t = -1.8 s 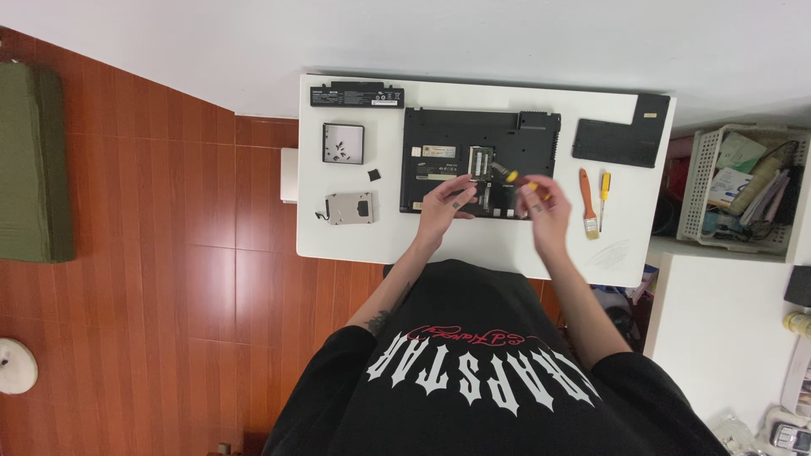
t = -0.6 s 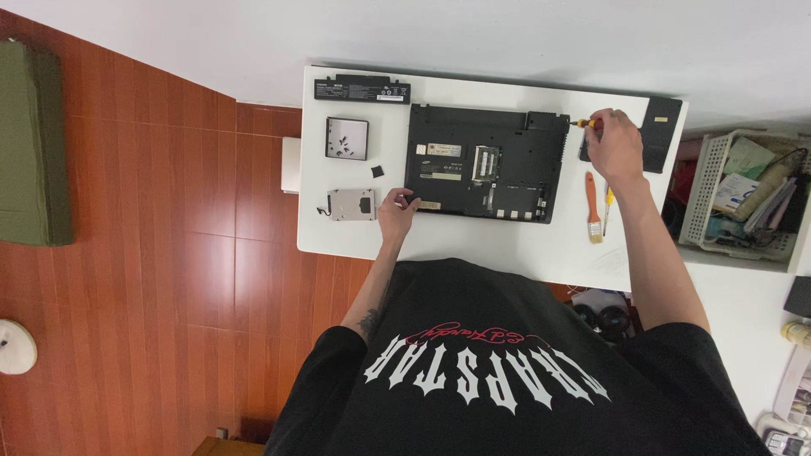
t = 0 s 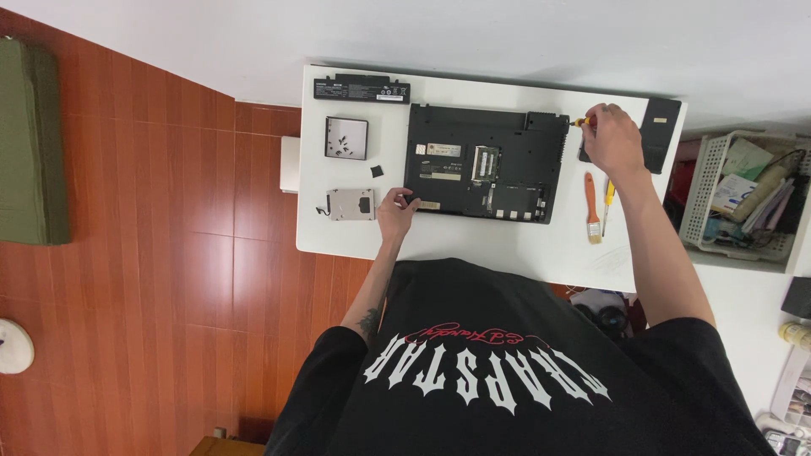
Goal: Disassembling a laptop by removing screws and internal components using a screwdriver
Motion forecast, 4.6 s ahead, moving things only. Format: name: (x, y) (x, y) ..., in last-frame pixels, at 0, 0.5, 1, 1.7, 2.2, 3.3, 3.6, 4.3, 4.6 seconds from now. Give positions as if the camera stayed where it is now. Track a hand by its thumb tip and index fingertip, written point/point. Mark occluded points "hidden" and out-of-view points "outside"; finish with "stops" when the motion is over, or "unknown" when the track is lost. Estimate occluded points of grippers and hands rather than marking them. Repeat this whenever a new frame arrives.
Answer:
right hand: (586, 127)/(590, 119) (578, 119)/(591, 117) (580, 111)/(598, 99) (582, 110)/(604, 104) (583, 115)/(598, 102) (581, 114)/(592, 111) (583, 120)/(593, 105) (583, 120)/(597, 104) (576, 121)/(594, 104)

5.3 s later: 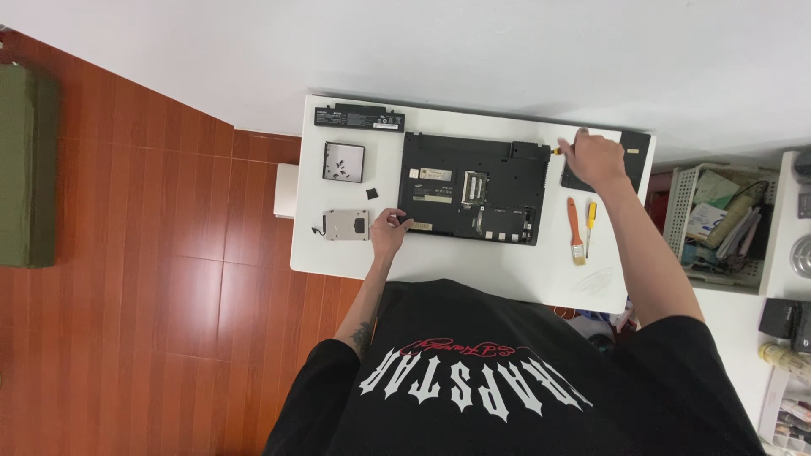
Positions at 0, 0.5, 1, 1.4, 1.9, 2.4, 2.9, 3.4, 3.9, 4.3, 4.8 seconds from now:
red and yellow screwdriver: (561, 151) (561, 146) (562, 148) (559, 148) (566, 146) (562, 149) (568, 148) (541, 203) (501, 243) (482, 210) (475, 215)
left hand: (411, 223)/(403, 216) (411, 223)/(404, 216) (412, 223)/(404, 216) (411, 222)/(403, 216) (403, 206)/(393, 202) (330, 163)/(332, 157) (332, 164)/(332, 158) (339, 174)/(336, 168) (341, 176)/(338, 172) (406, 191)/(408, 184) (438, 219)/(441, 210)
right hand: (562, 144)/(583, 147) (561, 149)/(570, 139) (566, 143)/(587, 146) (562, 144)/(583, 140) (563, 146)/(575, 140) (565, 145)/(584, 152) (566, 149)/(583, 144) (546, 203)/(553, 200) (504, 241)/(504, 242) (483, 211)/(485, 205) (475, 217)/(477, 210)

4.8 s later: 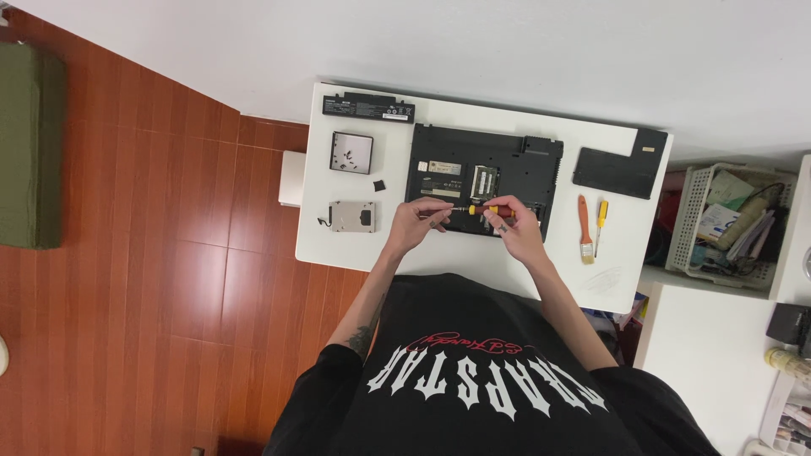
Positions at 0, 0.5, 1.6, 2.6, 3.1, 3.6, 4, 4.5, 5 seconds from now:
red and yellow screwdriver: (485, 210) (485, 218) (427, 120) stops
left hand: (448, 214)/(451, 204) (451, 226)/(458, 210) (416, 217)/(401, 202) stops
right hand: (486, 212)/(487, 205) (485, 222)/(485, 213) (426, 124)/(427, 120) (425, 115)/(440, 113) (422, 130)/(429, 112) (418, 120)/(438, 119) (419, 122)/(435, 115) (421, 123)/(425, 109) (417, 119)/(438, 117)

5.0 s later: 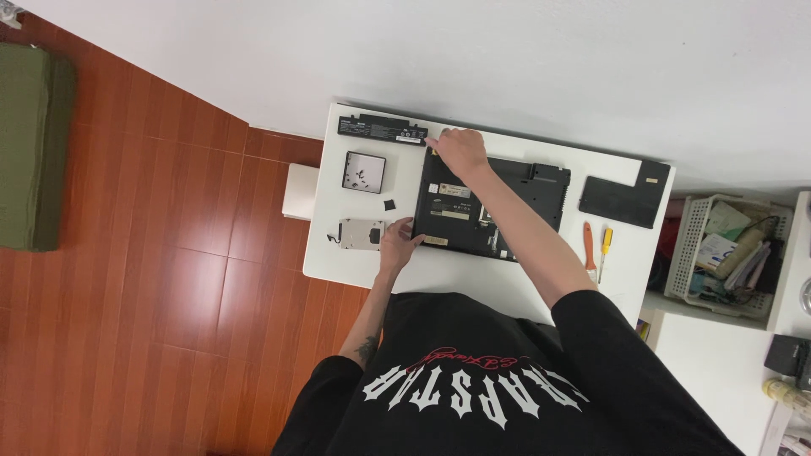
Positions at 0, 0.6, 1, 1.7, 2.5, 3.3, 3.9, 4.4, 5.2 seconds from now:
right hand: (430, 144)/(449, 142) (428, 149)/(443, 149) (440, 142)/(457, 145) (433, 143)/(442, 133) (446, 150)/(444, 132) (424, 142)/(441, 141) (422, 148)/(426, 136) (426, 141)/(437, 136) (429, 145)/(438, 128)

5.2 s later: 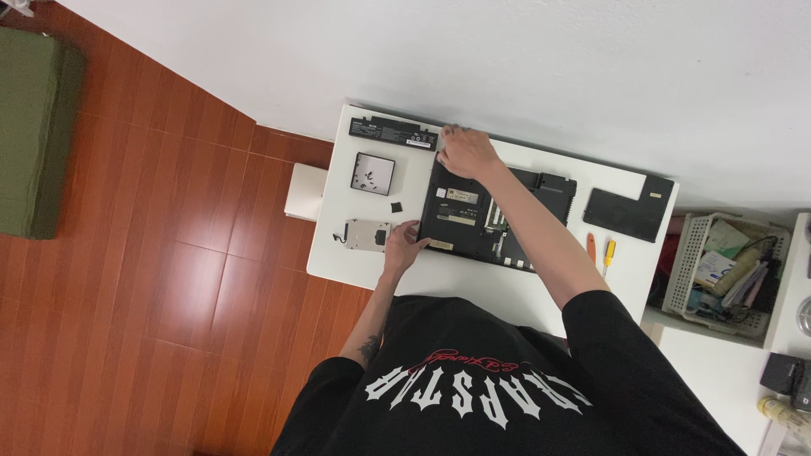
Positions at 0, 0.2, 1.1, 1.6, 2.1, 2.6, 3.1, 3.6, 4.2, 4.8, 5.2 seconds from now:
red and yellow screwdriver: (441, 153) (444, 152) (442, 153) (442, 153) (442, 153) (445, 155) (436, 151) (440, 155) (466, 188) (497, 270) (500, 269)
left hand: (430, 241)/(417, 222) (429, 240)/(417, 221) (430, 240)/(417, 222) (430, 240)/(417, 222) (429, 240)/(417, 223) (429, 240)/(417, 224) (429, 240)/(417, 223) (430, 240)/(417, 224) (395, 199)/(389, 191) (374, 172)/(365, 171) (371, 174)/(366, 173)
right hand: (440, 148)/(449, 132) (443, 144)/(452, 134) (439, 145)/(451, 138) (441, 152)/(442, 135) (444, 150)/(448, 137) (442, 150)/(448, 146) (437, 158)/(438, 157) (441, 161)/(449, 152) (474, 199)/(469, 192) (508, 278)/(496, 277) (512, 278)/(500, 276)

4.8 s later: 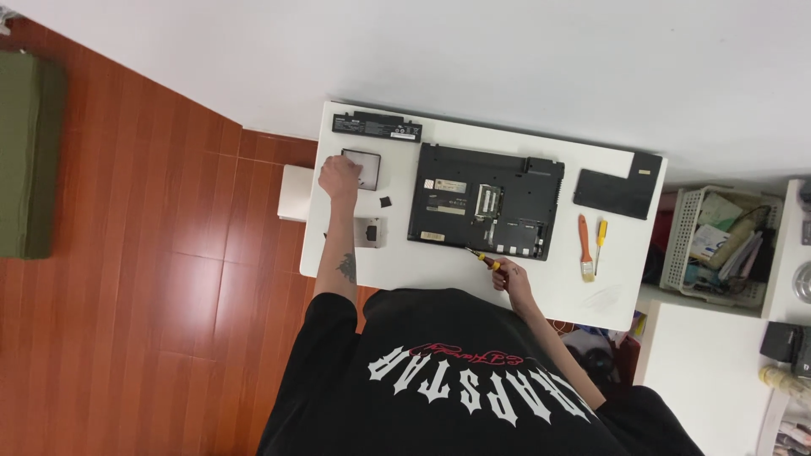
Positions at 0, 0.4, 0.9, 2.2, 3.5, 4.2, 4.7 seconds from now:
red and yellow screwdriver: (489, 261) (492, 260) (495, 259) (477, 241) (487, 250) (486, 246) (483, 245)
left hand: (360, 171)/(350, 171) (357, 173)/(352, 172) (349, 164)/(346, 163) (427, 224)/(427, 216) (345, 175)/(346, 172) (345, 165)/(342, 162) (458, 244)/(456, 228)
right hand: (500, 267)/(488, 268) (503, 267)/(492, 267) (505, 267)/(495, 266) (487, 251)/(483, 244) (500, 258)/(496, 249) (500, 253)/(495, 246) (498, 251)/(492, 241)

